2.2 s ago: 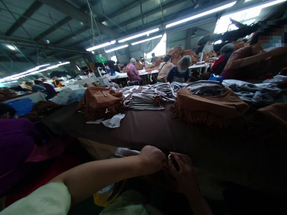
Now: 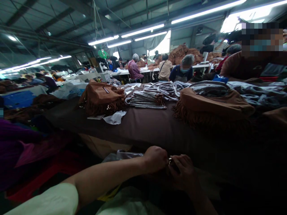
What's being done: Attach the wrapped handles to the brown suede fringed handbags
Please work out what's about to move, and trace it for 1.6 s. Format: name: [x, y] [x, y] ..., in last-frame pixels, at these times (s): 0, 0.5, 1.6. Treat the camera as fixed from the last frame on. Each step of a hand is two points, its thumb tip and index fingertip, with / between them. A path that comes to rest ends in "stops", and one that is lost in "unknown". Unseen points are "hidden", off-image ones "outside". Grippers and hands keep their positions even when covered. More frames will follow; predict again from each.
brown suede fringed handbag with gold ring: [161, 179] [163, 178] [156, 183]
left hand: [168, 163]/[167, 163] [172, 167]/[171, 167] [160, 166]/[156, 168]
right hand: [171, 164]/[170, 158] [168, 164]/[169, 161] [165, 162]/[163, 166]

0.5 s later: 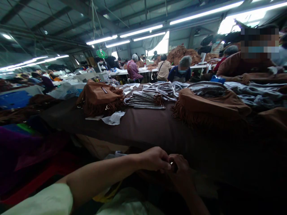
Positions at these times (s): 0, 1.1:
brown suede fringed handbag with gold ring: [161, 179] [154, 184]
left hand: [171, 167]/[169, 168] [159, 167]/[155, 169]
right hand: [167, 164]/[168, 161] [163, 163]/[161, 167]

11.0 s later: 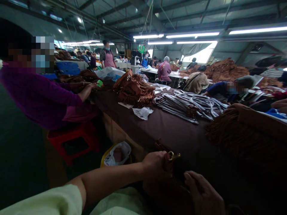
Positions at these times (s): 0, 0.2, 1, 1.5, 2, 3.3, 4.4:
brown suede fringed handbag with gold ring: [166, 186] [166, 187] [163, 186] [162, 193] [163, 188] [161, 190] [159, 185]
left hand: [172, 178]/[167, 162] [174, 179]/[167, 163] [167, 176]/[165, 165] [170, 177]/[167, 168] [167, 178]/[165, 165] [167, 181]/[165, 167] [165, 176]/[166, 164]

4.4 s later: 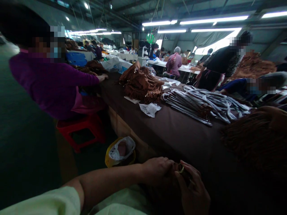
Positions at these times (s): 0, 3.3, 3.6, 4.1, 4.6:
brown suede fringed handbag with gold ring: [167, 192] hidden [157, 171] [168, 182] [167, 182]
small brown leather tab: hidden [168, 117] [174, 116] [182, 157] [178, 163]
right hand: [178, 172]/[182, 166] [169, 117]/[170, 117] [174, 119]/[175, 121] [181, 158]/[185, 168] [178, 160]/[182, 174]

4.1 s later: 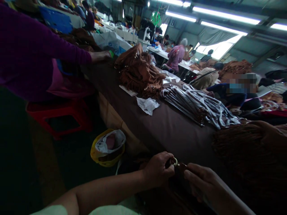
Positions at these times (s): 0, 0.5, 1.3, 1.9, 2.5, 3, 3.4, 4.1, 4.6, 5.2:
brown suede fringed handbag with gold ring: [164, 192] [163, 193] [164, 192] [164, 193] [162, 195] [161, 196] [162, 198] [163, 205] [162, 209] [163, 211]
small brown leather tab: [183, 168] [177, 173] [179, 172] [179, 174] [177, 178] [176, 179] [178, 177] hidden hidden hidden
left hand: [173, 167]/[176, 164] [173, 168]/[176, 166] [176, 174]/[178, 162] [179, 181]/[178, 167] [177, 191]/[176, 172] [177, 190]/[179, 175] [180, 184]/[174, 173] [174, 202]/[168, 181] [172, 203]/[166, 184] [171, 208]/[164, 188]
right hand: [183, 171]/[183, 179] [178, 172]/[178, 184] [179, 171]/[179, 184] [181, 172]/[182, 185] [178, 178]/[179, 190] [178, 180]/[181, 193] [180, 176]/[182, 189] [176, 189]/[182, 201] [170, 188]/[176, 200] [170, 191]/[176, 202]

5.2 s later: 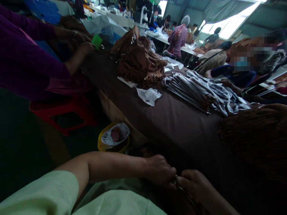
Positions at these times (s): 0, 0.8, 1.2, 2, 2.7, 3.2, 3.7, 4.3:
brown suede fringed handbag with gold ring: [170, 197] [171, 203] [168, 191] [165, 190] [165, 193] [166, 197] [166, 200] [165, 201]
small brown leather tab: hidden hidden [180, 169] [176, 172] [175, 177] hidden hidden hidden
left hand: [177, 194]/[170, 176] [180, 204]/[172, 181] [180, 172]/[175, 163] [174, 173]/[170, 166] [171, 183]/[166, 171] [173, 192]/[170, 174] [171, 191]/[165, 176] [168, 192]/[163, 178]
right hand: [175, 179]/[182, 189] [184, 181]/[188, 192] [183, 164]/[183, 174] [178, 170]/[178, 179] [177, 175]/[179, 186] [173, 175]/[178, 186] [170, 177]/[176, 189] [168, 178]/[172, 189]

